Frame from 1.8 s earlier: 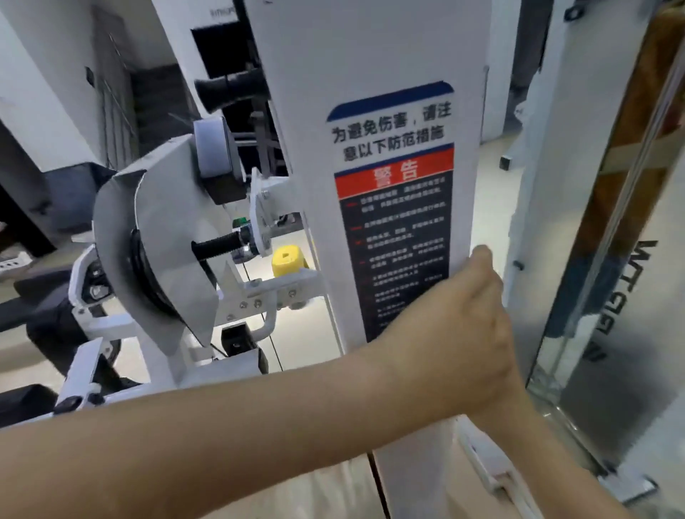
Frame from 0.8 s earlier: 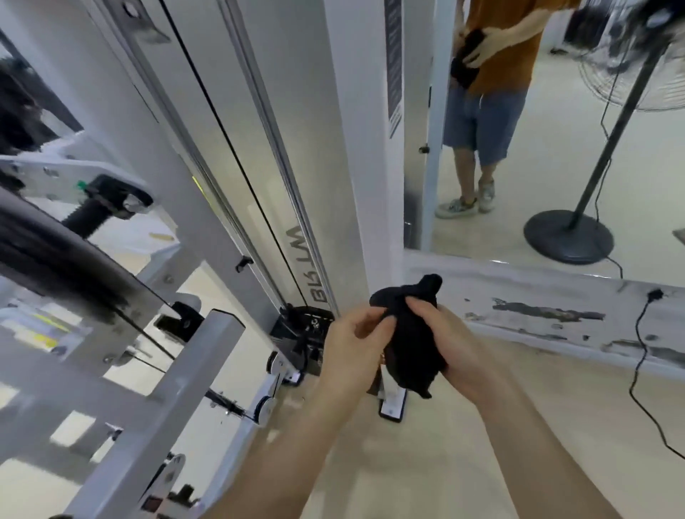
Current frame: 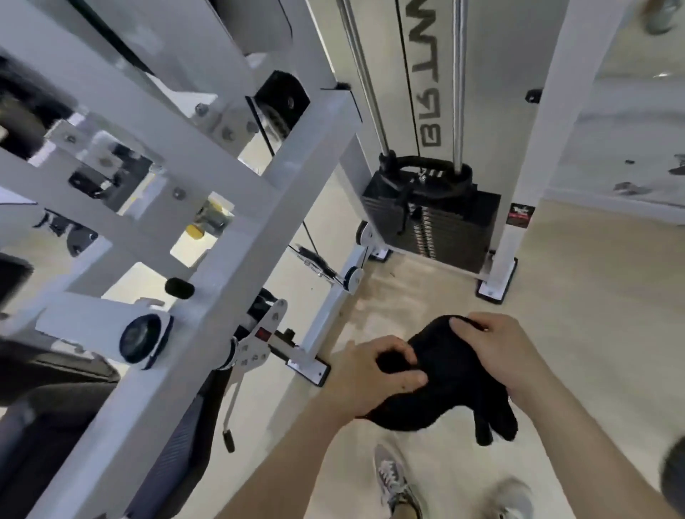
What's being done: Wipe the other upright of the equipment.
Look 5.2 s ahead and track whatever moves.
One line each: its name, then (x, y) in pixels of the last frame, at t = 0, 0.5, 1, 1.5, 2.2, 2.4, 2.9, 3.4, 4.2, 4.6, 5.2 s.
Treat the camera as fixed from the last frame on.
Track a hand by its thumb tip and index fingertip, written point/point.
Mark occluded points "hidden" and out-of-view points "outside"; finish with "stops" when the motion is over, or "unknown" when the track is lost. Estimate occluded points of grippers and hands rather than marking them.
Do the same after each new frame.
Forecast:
black cleaning cloth: (444, 377) (379, 350) (335, 335) (320, 326) (327, 305) (325, 309) (320, 329) (303, 355) (289, 348) (263, 350) (261, 340)
left hand: (426, 375)/(413, 364) (367, 342)/(370, 342) (315, 354)/(316, 348) (301, 354)/(296, 357) (322, 333)/(316, 329) (319, 344)/(312, 326) (302, 373)/(300, 363) (297, 361)/(298, 356) (283, 363)/(278, 351) (244, 356)/(230, 346) (253, 349)/(241, 338)
right hand: (448, 316)/(448, 336) (398, 338)/(389, 340) (339, 325)/(340, 329) (313, 346)/(303, 331) (319, 334)/(312, 324) (329, 315)/(325, 300) (320, 348)/(311, 348) (295, 350)/(299, 352) (290, 349)/(278, 346) (256, 356)/(248, 349) (260, 348)/(256, 333)

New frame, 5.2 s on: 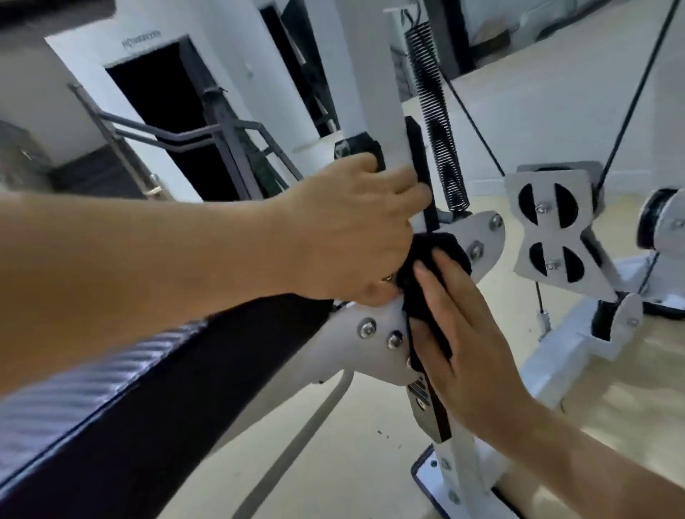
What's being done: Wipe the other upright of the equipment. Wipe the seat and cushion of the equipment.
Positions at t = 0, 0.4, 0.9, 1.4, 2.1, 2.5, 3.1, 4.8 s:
black cleaning cloth: (428, 280) (444, 267) (435, 279) (419, 315) (381, 325) (405, 365) (300, 395) (309, 446)
left hand: (413, 267)/(383, 235) (402, 272)/(421, 231) (394, 282)/(423, 236) (414, 268)/(442, 230) (399, 238)/(453, 244) (403, 304)/(453, 275) (403, 287)/(451, 273) outside/(314, 486)
right hand: (419, 308)/(422, 253) (444, 242)/(467, 196) (454, 249)/(473, 218) (417, 303)/(441, 262) (378, 312)/(415, 270) (415, 358)/(445, 313) (262, 421)/(282, 355) (305, 483)/(282, 492)

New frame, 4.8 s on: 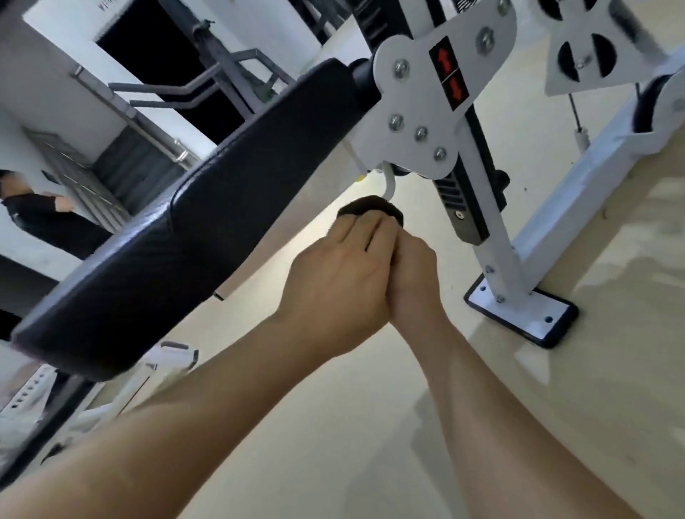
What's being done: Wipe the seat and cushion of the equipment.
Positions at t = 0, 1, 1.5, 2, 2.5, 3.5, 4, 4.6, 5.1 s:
black cleaning cloth: (370, 210) (466, 260) (507, 201) (497, 305) (481, 262) (539, 309) (517, 324) (525, 325) (505, 340)
left hand: (367, 268)/(380, 235) (437, 256)/(435, 244) (503, 201)/(500, 185) (526, 339)/(531, 315) (474, 258)/(474, 260) (530, 312)/(533, 297) (515, 334)/(521, 317) (541, 341)/(541, 330) (486, 333)/(496, 326)
right hand: (375, 247)/(360, 251) (477, 249)/(479, 218) (508, 215)/(511, 199) (549, 322)/(549, 296) (493, 279)/(490, 263) (533, 321)/(526, 317) (535, 339)/(540, 310) (544, 347)/(544, 325) (537, 336)/(528, 313)

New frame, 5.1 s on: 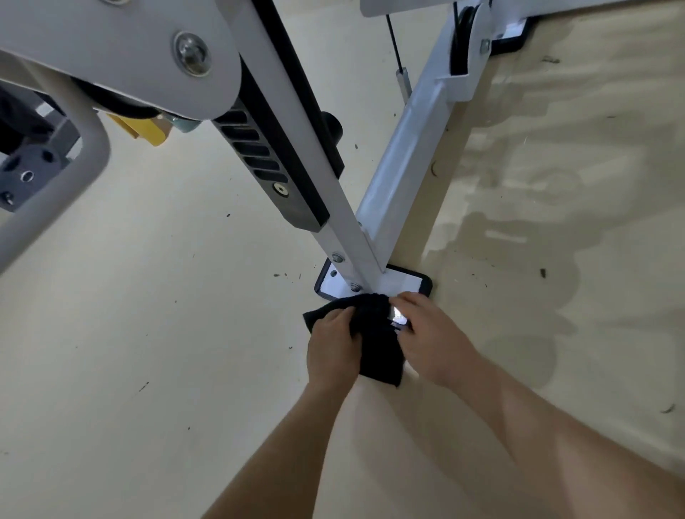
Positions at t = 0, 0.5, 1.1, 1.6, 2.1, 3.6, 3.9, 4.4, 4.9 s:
black cleaning cloth: (366, 332) (324, 306) (406, 321) (431, 349) outside outside outside hidden hidden
left hand: (346, 330)/(355, 317) (336, 305)/(346, 272) (406, 327)/(411, 316) (376, 342)/(385, 357) outside outside outside unknown
right hand: (400, 326)/(385, 299) (376, 323)/(362, 282) (415, 333)/(405, 308) (419, 289)/(404, 289) outside outside outside unknown

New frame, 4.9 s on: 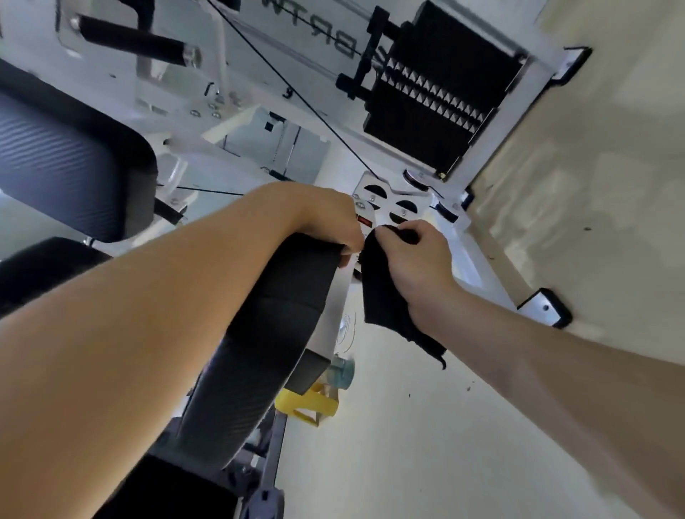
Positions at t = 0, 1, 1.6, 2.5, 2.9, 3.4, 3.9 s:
black cleaning cloth: (387, 289) (354, 331) (323, 367) (373, 352) outside outside (332, 469)
left hand: (348, 254)/(346, 268) (349, 252)/(347, 257) (347, 241)/(358, 258) (337, 255)/(336, 254) (381, 376)/(386, 353) (353, 493)/(366, 499) (313, 437)/(300, 431)
right hand: (378, 226)/(384, 232) (322, 341)/(309, 291) (321, 348)/(314, 326) (346, 304)/(344, 306) (399, 451)/(373, 463) (310, 518)/(280, 509) (173, 471)/(206, 436)

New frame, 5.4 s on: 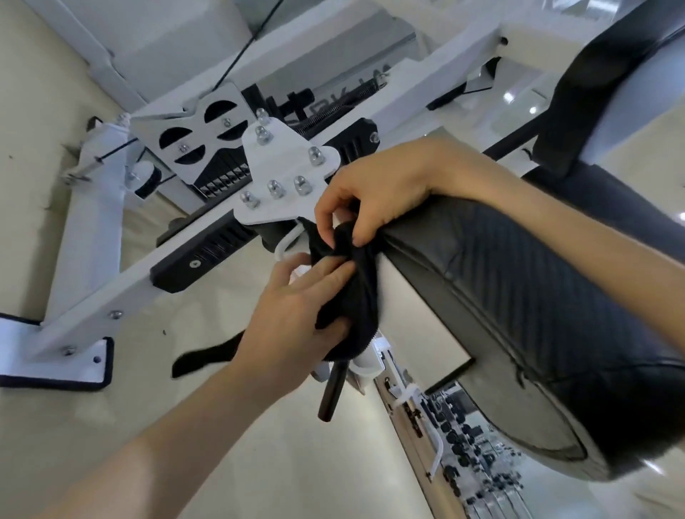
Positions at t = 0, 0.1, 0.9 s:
black cleaning cloth: (342, 294) (357, 311) (374, 390)
left hand: (343, 322)/(357, 265) (368, 354)/(370, 279) (398, 369)/(420, 350)
right hand: (354, 247)/(329, 251) (356, 248)/(339, 258) (333, 258)/(326, 270)

